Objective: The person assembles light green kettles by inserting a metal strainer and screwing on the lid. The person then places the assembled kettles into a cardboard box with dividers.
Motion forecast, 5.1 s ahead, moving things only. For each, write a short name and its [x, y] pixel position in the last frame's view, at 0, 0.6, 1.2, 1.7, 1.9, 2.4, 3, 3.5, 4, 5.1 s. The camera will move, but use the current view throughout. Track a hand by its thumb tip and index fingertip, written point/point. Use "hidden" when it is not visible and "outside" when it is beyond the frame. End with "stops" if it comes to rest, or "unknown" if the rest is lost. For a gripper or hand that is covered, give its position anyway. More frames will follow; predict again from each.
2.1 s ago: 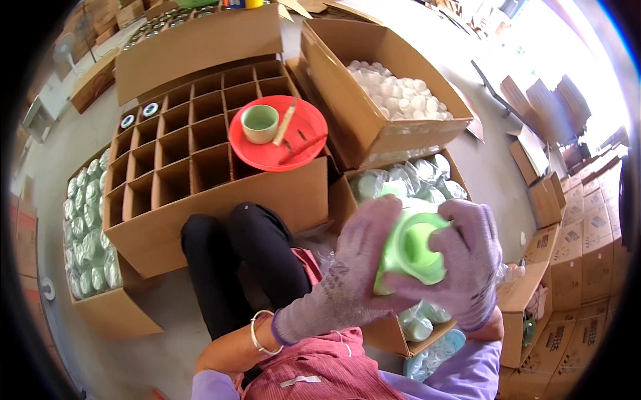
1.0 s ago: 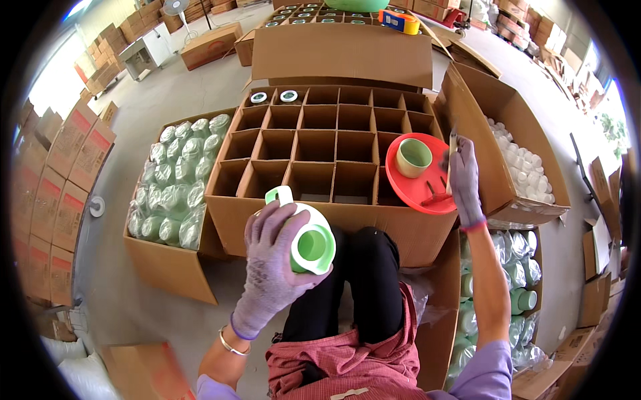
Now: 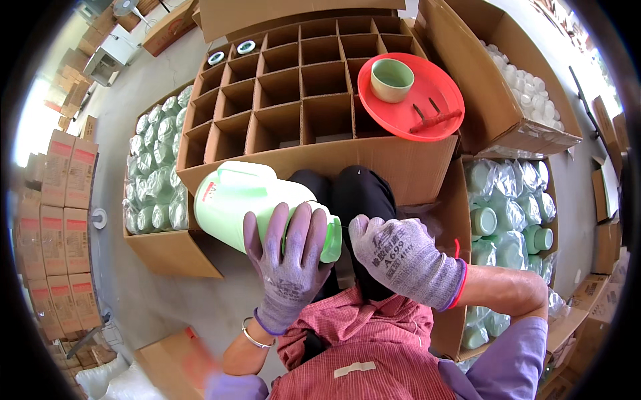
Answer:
light green kettle body: [258, 208] [262, 219] [262, 223] [259, 221] [259, 220] [252, 223] [328, 249] [338, 284] [348, 253] [348, 253]
green screw-on base with black center: hidden hidden hidden hidden hidden hidden [324, 195] [330, 247] [308, 188] [308, 100]
wooden-handled knife: [362, 259] [382, 297] [324, 324] [323, 303] [330, 311] [394, 193] [430, 103] stops
left hand: [326, 241]/[317, 216] [320, 258]/[300, 247] [310, 252]/[265, 243] [311, 249]/[268, 241] [306, 253]/[271, 246] [285, 248]/[223, 228] [255, 258]/[273, 237] [274, 238]/[299, 222] [287, 218]/[309, 188] [281, 139]/[272, 114]
right hand: [369, 244]/[374, 240] [339, 283]/[346, 302] [296, 281]/[297, 304] [300, 274]/[287, 296] [294, 281]/[296, 302] [387, 164]/[396, 165] [322, 236]/[323, 210] [367, 264]/[361, 240] [338, 197]/[339, 158] [307, 101]/[307, 89]

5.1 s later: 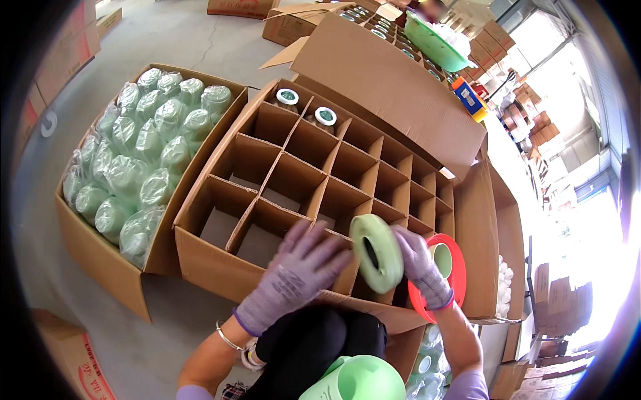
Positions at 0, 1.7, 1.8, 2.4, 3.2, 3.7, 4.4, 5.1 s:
light green kettle body: [359, 383] outside outside outside outside outside outside outside
green screw-on base with black center: [377, 252] [375, 233] [375, 233] [375, 233] [375, 233] [361, 298] [356, 323] [355, 393]
silver flask liner: [324, 120] [256, 383] [239, 392] [280, 397] [332, 393] outside outside hidden
left hand: [331, 275]/[344, 252] outside/[241, 366] outside/[228, 373] [233, 389]/[228, 365] [333, 393]/[312, 378] [372, 347]/[376, 300] [341, 361]/[355, 332] outside/[356, 389]
right hand: [376, 253]/[375, 233] outside outside outside [389, 280]/[389, 264] [365, 321]/[395, 285] [380, 372]/[411, 324] [368, 376]/[361, 358]

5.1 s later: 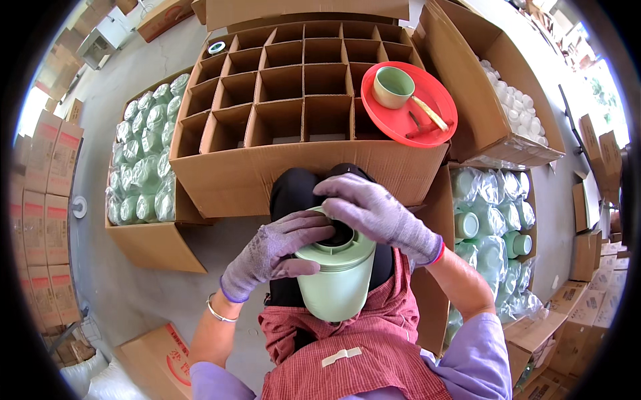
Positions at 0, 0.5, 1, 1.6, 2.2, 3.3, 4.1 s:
light green kettle body: [335, 280] [349, 289] [359, 293] [347, 253] [333, 220] [274, 244] [329, 277]
green screw-on base with black center: [335, 240] [365, 261] [410, 300] [410, 246] [391, 203] [313, 233] [357, 241]
red two-pronged wrench: [427, 129] [427, 129] [427, 129] [427, 129] [427, 129] [371, 244] [377, 169]
left hand: [320, 272]/[328, 230] [291, 257]/[301, 223] [331, 261]/[339, 253] [314, 227]/[322, 214] [285, 194]/[300, 187] [270, 196]/[281, 210] [287, 278]/[284, 229]
right hand: [329, 207]/[323, 192] [358, 268]/[343, 226] [407, 301]/[387, 255] [415, 243]/[395, 194] [397, 185]/[391, 146] [369, 238]/[354, 232] [372, 182]/[386, 169]

